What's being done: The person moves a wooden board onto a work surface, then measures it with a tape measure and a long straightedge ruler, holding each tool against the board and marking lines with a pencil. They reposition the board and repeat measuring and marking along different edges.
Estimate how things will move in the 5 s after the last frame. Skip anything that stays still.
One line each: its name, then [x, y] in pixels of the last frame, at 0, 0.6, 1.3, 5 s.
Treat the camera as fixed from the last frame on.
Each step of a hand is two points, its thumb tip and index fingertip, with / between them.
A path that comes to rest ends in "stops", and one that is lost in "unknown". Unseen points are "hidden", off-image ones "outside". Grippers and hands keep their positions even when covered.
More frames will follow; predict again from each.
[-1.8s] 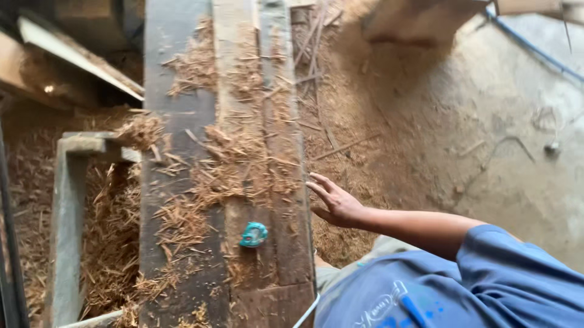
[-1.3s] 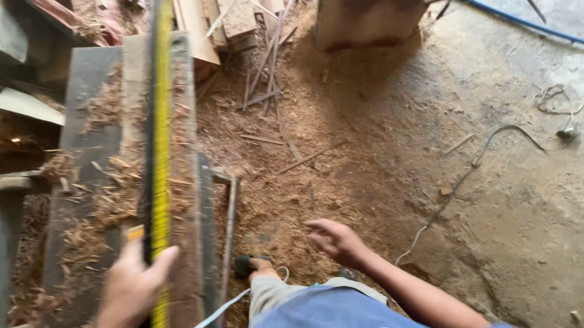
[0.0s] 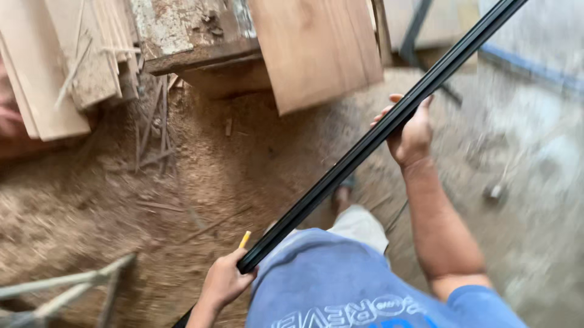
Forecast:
long black and yellow straightedge: [370, 143] outside outside [265, 39]
yellow pencil: [245, 241] [262, 142] [274, 136] [243, 142]
wide reddish wooden board: [315, 46] outside outside outside
left hand: [259, 269]/[250, 260] [287, 147]/[277, 151] [299, 136]/[282, 141] [264, 134]/[250, 131]
right hand: [435, 96]/[396, 101] [335, 79]/[347, 79] [323, 74]/[320, 79] unknown

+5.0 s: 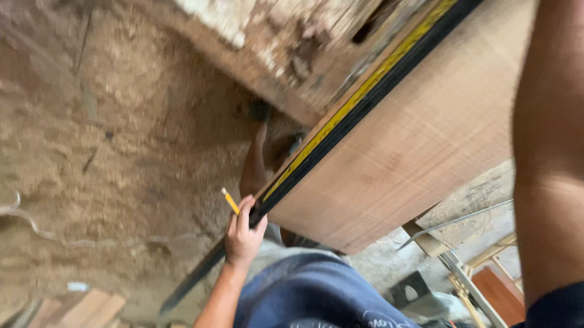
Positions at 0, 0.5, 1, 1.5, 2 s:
long black and yellow straightedge: [374, 96] outside outside outside outside
yellow pencil: [232, 203] [334, 7] outside outside outside
left hand: [263, 214]/[251, 200] [330, 23]/outside unknown

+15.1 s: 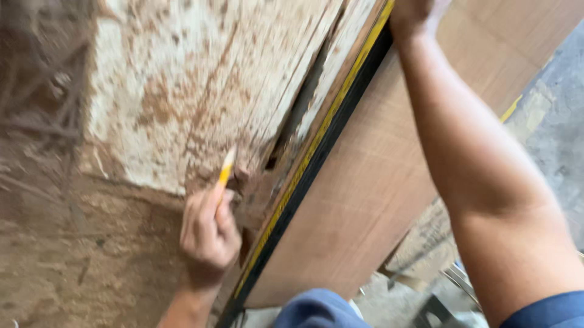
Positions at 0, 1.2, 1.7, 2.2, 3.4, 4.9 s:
long black and yellow straightedge: hidden [337, 78] [311, 104] [277, 139] [158, 190] [216, 225]
yellow pencil: [224, 173] hidden [194, 200] [215, 267] [154, 255] [204, 257]

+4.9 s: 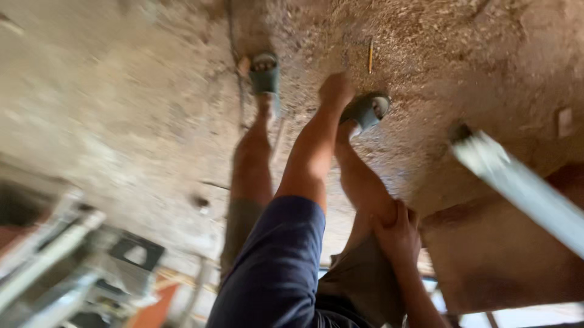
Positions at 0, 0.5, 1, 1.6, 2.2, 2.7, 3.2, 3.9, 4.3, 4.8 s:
yellow pencil: [370, 56] hidden hidden hidden hidden hidden outside outside outside outside
left hand: [352, 73]/[350, 70] [378, 62]/[368, 59] [193, 99]/[186, 85] outside unknown
right hand: [374, 220]/[396, 202] [390, 210]/[414, 193] [360, 198]/[366, 181] [398, 215]/[381, 206] outside unknown

